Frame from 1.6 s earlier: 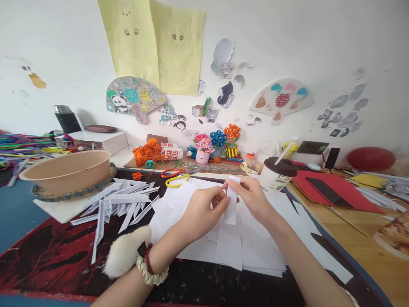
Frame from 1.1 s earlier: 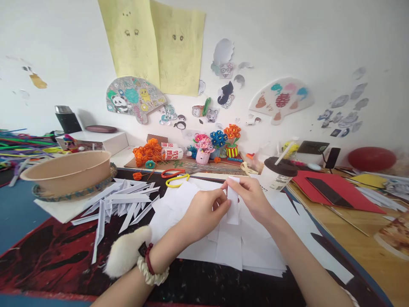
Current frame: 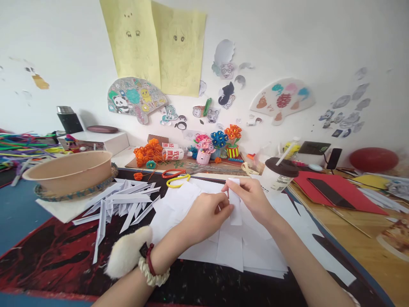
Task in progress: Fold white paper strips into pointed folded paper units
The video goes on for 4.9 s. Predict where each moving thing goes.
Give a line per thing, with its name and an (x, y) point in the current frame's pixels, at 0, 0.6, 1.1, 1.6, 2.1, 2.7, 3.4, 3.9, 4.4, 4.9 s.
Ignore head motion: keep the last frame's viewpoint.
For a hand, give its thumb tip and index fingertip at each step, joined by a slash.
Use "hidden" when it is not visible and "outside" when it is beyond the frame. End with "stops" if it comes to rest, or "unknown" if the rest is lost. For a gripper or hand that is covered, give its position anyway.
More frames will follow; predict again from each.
left hand: (229, 207)/(225, 217) (230, 208)/(225, 217) (227, 193)/(225, 208) (228, 193)/(226, 207) (228, 193)/(226, 207) (227, 197)/(226, 207) (225, 202)/(226, 211) (228, 196)/(226, 209) stops
right hand: (226, 181)/(224, 194) (225, 182)/(224, 195) (225, 182)/(217, 190) (225, 182)/(217, 191) (226, 183)/(217, 191) (231, 178)/(227, 185) (236, 172)/(231, 179) (229, 178)/(227, 186) stops

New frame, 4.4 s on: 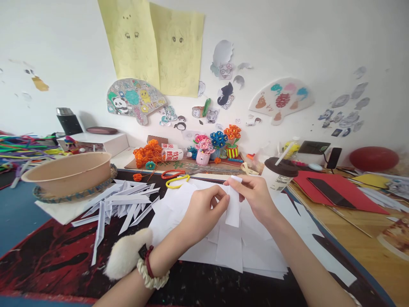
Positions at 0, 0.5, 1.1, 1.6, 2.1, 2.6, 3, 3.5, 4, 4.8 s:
white paper strip: (233, 202) (234, 203) (233, 203) (230, 208) (242, 192) (233, 203) (237, 193) (234, 200) (231, 193) (232, 192)
left hand: (227, 197)/(228, 208) (228, 198)/(228, 209) (230, 197)/(231, 207) (225, 203)/(224, 210) (230, 209)/(229, 218) (229, 196)/(225, 206) (229, 198)/(222, 211) (229, 197)/(225, 210) (227, 193)/(226, 208) (226, 197)/(224, 209)
right hand: (228, 179)/(225, 186) (228, 179)/(225, 186) (228, 180)/(224, 187) (228, 184)/(224, 191) (243, 170)/(239, 175) (230, 179)/(227, 187) (239, 171)/(235, 177) (232, 176)/(228, 181) (224, 188)/(222, 193) (226, 183)/(226, 187)

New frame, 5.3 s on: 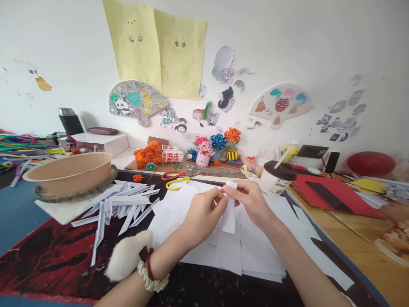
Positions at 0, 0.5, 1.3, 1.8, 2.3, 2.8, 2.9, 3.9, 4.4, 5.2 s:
white paper strip: (229, 207) (227, 211) (229, 211) (227, 210) (230, 212) (224, 208) (222, 207) (218, 200) (219, 196) (222, 196)
left hand: (227, 198)/(226, 211) (224, 199)/(220, 213) (223, 201)/(221, 213) (222, 202)/(220, 212) (225, 201)/(220, 215) (220, 194)/(218, 208) (219, 193)/(217, 207) (217, 187)/(216, 205) (216, 191)/(215, 192) (223, 191)/(226, 189)

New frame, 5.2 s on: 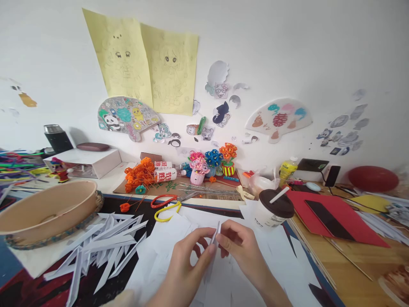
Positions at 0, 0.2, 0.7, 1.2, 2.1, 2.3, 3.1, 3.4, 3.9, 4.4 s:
white paper strip: (212, 251) (209, 251) (219, 244) (214, 247) (208, 251) (208, 250) (208, 236) (208, 232) (210, 235) (210, 237)
left hand: (214, 243)/(217, 237) (204, 235)/(209, 229) (213, 247)/(211, 235) (213, 240)/(214, 249) (202, 227)/(194, 248) (202, 225)/(193, 247) (203, 225)/(198, 240) (197, 226)/(195, 223) (210, 241)/(212, 224) (211, 245)/(211, 228)
right hand: (213, 235)/(219, 243) (215, 227)/(221, 242) (218, 226)/(217, 235) (213, 233)/(212, 232) (213, 281)/(202, 267) (211, 275)/(205, 247) (213, 235)/(215, 240) (217, 226)/(220, 238) (212, 231)/(215, 242) (213, 235)/(216, 244)

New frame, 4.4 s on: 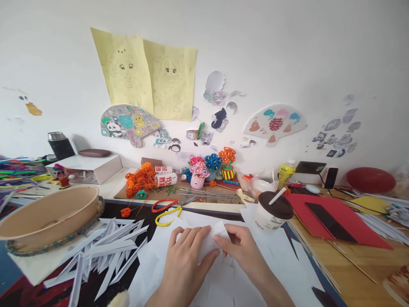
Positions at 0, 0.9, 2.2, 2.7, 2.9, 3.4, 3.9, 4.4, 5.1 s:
white paper strip: (211, 239) (211, 240) (215, 245) (215, 245) (215, 246) (215, 245) (216, 247) (221, 245) (221, 242)
left hand: (213, 247)/(212, 230) (209, 239)/(211, 248) (213, 246)/(215, 262) (213, 246)/(216, 261) (213, 246)/(216, 261) (213, 246)/(216, 258) (211, 248)/(214, 258) (211, 251)/(213, 264) (202, 247)/(204, 260)
right hand: (214, 236)/(217, 246) (214, 235)/(214, 239) (212, 244)/(213, 245) (212, 245)/(215, 247) (212, 244)/(214, 246) (214, 244)/(214, 245) (218, 239)/(219, 245) (229, 228)/(231, 237) (227, 221)/(231, 235)

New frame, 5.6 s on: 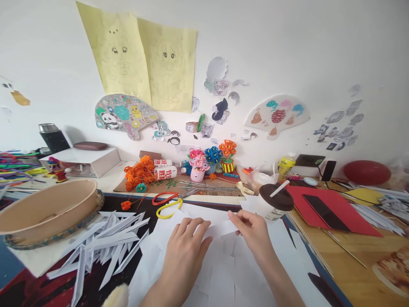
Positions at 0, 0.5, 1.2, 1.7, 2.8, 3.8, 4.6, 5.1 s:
white paper strip: (219, 229) (218, 229) (225, 261) (221, 262) (217, 272) (218, 281) (217, 277) (219, 254)
left hand: (207, 236)/(212, 226) (213, 241)/(213, 232) (212, 235)/(216, 238) (209, 230)/(207, 244) (211, 234)/(211, 246) (213, 236)/(213, 251) (212, 231)/(211, 247) (211, 224)/(208, 237)
right hand: (228, 211)/(239, 230) (225, 213)/(222, 222) (212, 231)/(229, 247) (213, 232)/(228, 245) (214, 235)/(215, 246) (214, 240)/(218, 250) (214, 235)/(216, 246) (223, 221)/(223, 233)

